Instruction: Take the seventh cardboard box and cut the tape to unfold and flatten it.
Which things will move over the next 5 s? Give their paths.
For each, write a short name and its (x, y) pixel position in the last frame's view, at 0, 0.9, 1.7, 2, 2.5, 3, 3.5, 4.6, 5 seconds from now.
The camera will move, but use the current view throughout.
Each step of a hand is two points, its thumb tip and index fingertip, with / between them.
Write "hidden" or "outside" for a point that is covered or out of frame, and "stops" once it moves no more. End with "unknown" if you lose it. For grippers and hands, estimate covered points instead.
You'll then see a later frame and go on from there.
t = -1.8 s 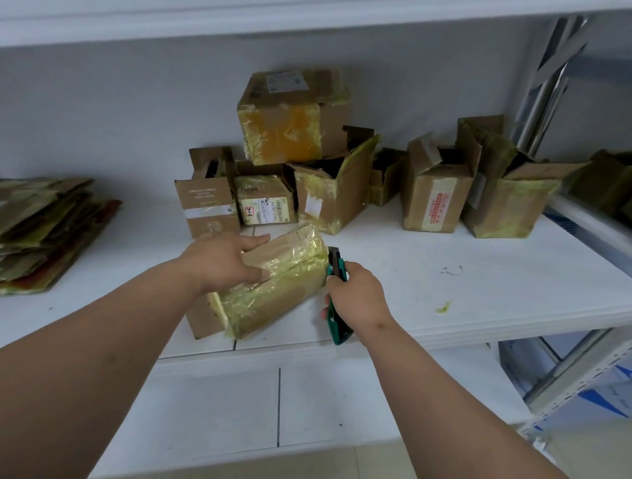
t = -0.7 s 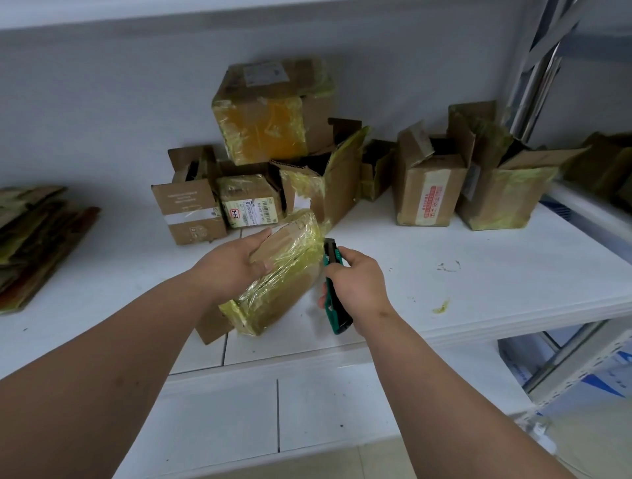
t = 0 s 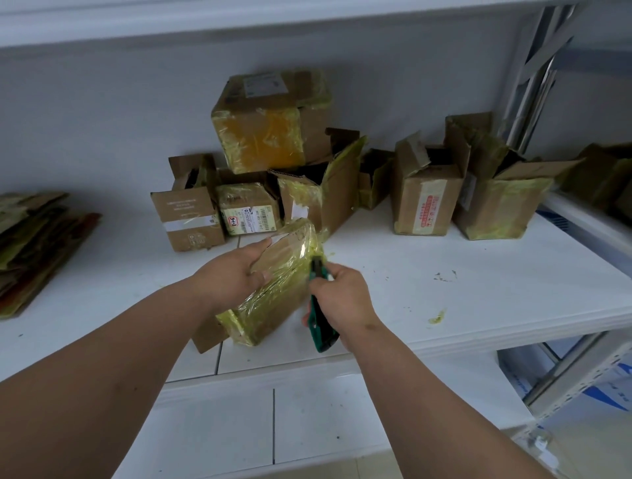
small yellow-taped cardboard box: (274, 284) (273, 288) (271, 287) (260, 288) (249, 283) (240, 287) (248, 283) (285, 286) (290, 284)
green utility knife: (320, 306) (317, 325) (276, 366) (276, 380) (277, 379) (293, 385) (296, 349) (353, 323) (353, 318)
left hand: (270, 271)/(271, 232) (258, 271)/(268, 250) (255, 269)/(265, 248) (248, 269)/(259, 247) (231, 292)/(242, 256) (224, 283)/(246, 252) (232, 291)/(232, 260) (296, 301)/(300, 261) (295, 301)/(299, 262)
right hand: (313, 285)/(309, 280) (316, 314)/(295, 290) (274, 344)/(256, 339) (269, 354)/(251, 322) (268, 353)/(257, 320) (290, 360)/(281, 327) (299, 328)/(287, 315) (351, 305)/(352, 270) (348, 298)/(347, 266)

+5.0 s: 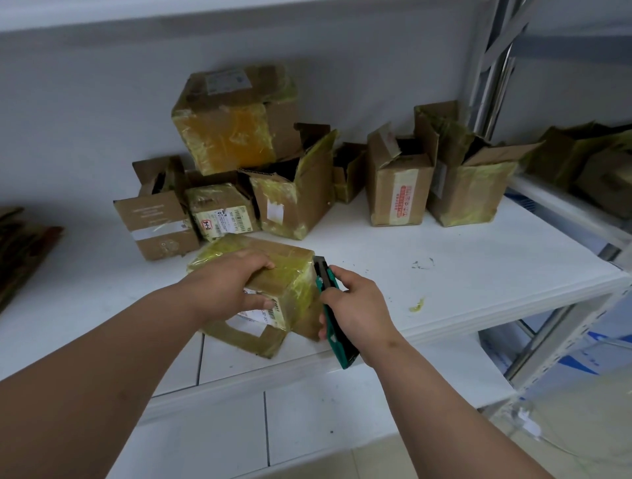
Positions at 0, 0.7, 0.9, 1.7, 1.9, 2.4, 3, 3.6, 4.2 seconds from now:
green utility knife: (334, 314) (331, 310) (331, 314) (335, 327) (338, 316) (334, 312) (329, 332) (328, 319) (333, 283)
left hand: (275, 302)/(276, 261) (274, 303)/(279, 259) (275, 304)/(279, 261) (277, 309)/(270, 274) (275, 310)/(267, 273) (275, 314)/(271, 266) (279, 314)/(273, 266) (275, 316)/(268, 264) (294, 287)/(286, 247)
right hand: (327, 294)/(325, 262) (321, 290)/(311, 288) (323, 297)/(310, 294) (326, 309)/(305, 295) (328, 298)/(305, 278) (324, 296)/(304, 267) (316, 315)/(300, 287) (318, 300)/(304, 281) (327, 294)/(321, 265)

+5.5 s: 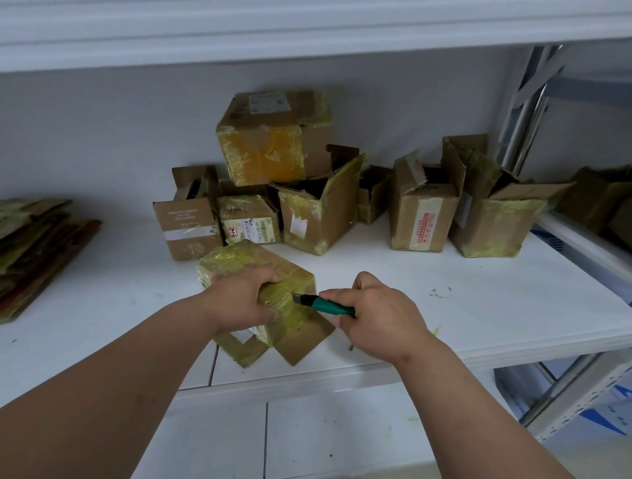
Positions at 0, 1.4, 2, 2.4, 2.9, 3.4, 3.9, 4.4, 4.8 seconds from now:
small yellow-taped cardboard box: (275, 296) (263, 295) (247, 295) (233, 304) (217, 297) (187, 274) (193, 274) (212, 285) (220, 285)
green utility knife: (334, 307) (376, 312) stops
left hand: (279, 317)/(281, 279) (271, 323)/(257, 286) (235, 317)/(222, 288) (224, 321)/(223, 299) (193, 306)/(191, 305) (123, 296)/(149, 272) (138, 288)/(148, 251) (151, 284)/(169, 237) (140, 274)/(167, 251)
right hand: (337, 306)/(317, 281) (275, 287)/(289, 249) (310, 267)/(300, 290) (296, 279)/(295, 261) (255, 317)/(247, 285) (189, 331)/(201, 343) (203, 307)/(201, 301) (251, 278)/(285, 242) (283, 267)/(271, 253)

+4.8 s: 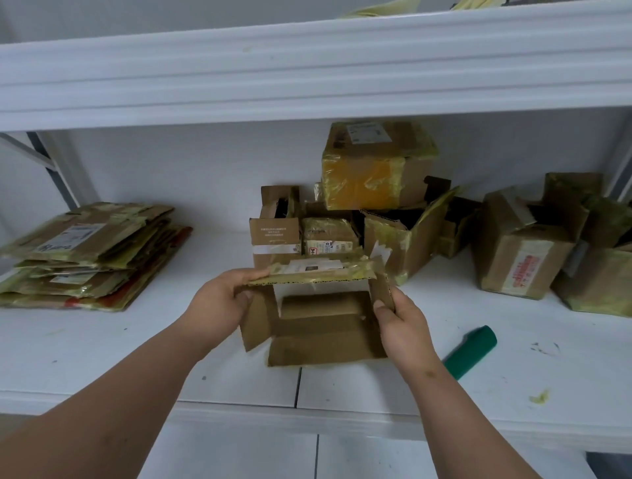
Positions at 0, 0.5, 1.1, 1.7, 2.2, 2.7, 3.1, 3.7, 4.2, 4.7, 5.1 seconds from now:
small yellow-taped cardboard box: (316, 308) (299, 344) (302, 344) (305, 350) (292, 352) (295, 351) (289, 351) (273, 344) (206, 304) (154, 263) (116, 229)
left hand: (247, 288)/(272, 270) (229, 346)/(228, 355) (284, 356)/(280, 336) (317, 365)/(295, 319) (275, 359)/(285, 320) (282, 372)/(285, 334) (271, 378)/(270, 339) (245, 368)/(238, 342) (123, 358)/(137, 305) (64, 295)/(73, 254) (16, 244)/(24, 232)
right hand: (378, 298)/(366, 282) (330, 393)/(317, 351) (329, 363)/(326, 339) (328, 342)/(329, 317) (332, 359)/(318, 328) (327, 351)/(321, 343) (332, 371)/(345, 347) (322, 348)/(322, 344) (221, 327)/(223, 321) (167, 303)/(165, 266) (120, 263)/(105, 238)

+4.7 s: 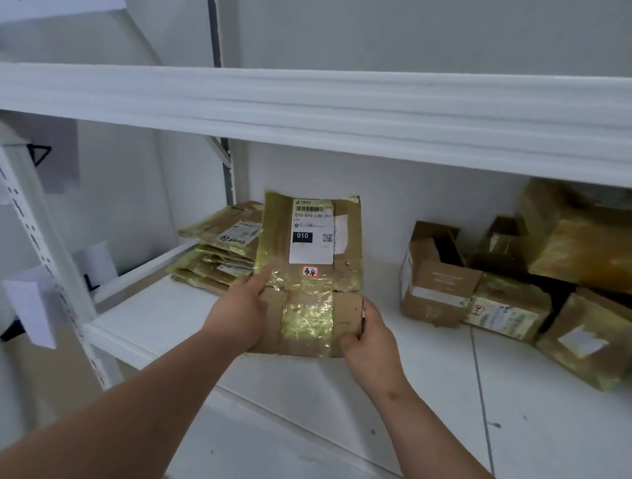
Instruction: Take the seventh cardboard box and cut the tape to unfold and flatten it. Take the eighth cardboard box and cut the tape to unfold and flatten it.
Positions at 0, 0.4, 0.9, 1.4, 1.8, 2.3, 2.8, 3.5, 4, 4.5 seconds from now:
small yellow-taped cardboard box: (308, 277) (280, 234) (270, 211) (266, 245) (268, 250) (276, 233) (267, 225) stops
brown cardboard box with white label strip: (436, 279) (436, 279) (436, 279) (436, 279) (436, 279) (436, 279) (436, 279) (436, 279) (438, 279) (444, 319)
left hand: (258, 296)/(270, 257) (229, 237)/(234, 226) (218, 224)/(238, 201) (233, 253)/(236, 235) (239, 257)/(244, 240) (241, 236)/(253, 222) (368, 269)/(369, 272) (413, 255)/(419, 245) (427, 265)/(425, 276) (489, 302)/(490, 301)
right hand: (351, 334)/(349, 292) (306, 277)/(297, 248) (259, 228)/(268, 211) (235, 261)/(262, 242) (233, 276)/(257, 253) (282, 263)/(285, 262) (418, 326)/(415, 310) (481, 332)/(473, 317) (477, 328)/(474, 310) (461, 355)/(521, 309)

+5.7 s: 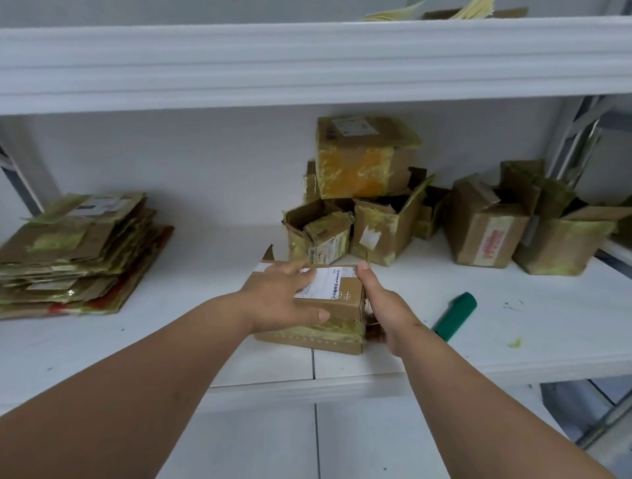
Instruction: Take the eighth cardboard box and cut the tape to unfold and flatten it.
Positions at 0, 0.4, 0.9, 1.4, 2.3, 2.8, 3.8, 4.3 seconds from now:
green utility knife: (452, 319) (462, 306) (427, 319) (421, 293) (404, 274) (404, 277) (409, 300) (402, 286)
brown cardboard box with white label strip: (314, 306) (322, 294) (326, 293) (329, 289) (321, 285) stops
left hand: (328, 314)/(315, 267) (362, 287)/(341, 257) (374, 281)/(345, 259) (374, 261)/(354, 245) (365, 251)/(345, 244) (366, 251)/(343, 244) (362, 247)/(339, 244) (352, 279)/(340, 243)
right hand: (360, 262)/(345, 294) (440, 307)/(421, 287) (437, 321)/(418, 312) (435, 293)/(422, 292) (417, 275)/(408, 279) (407, 276)/(406, 285) (411, 296)/(419, 304) (412, 290)/(411, 298)

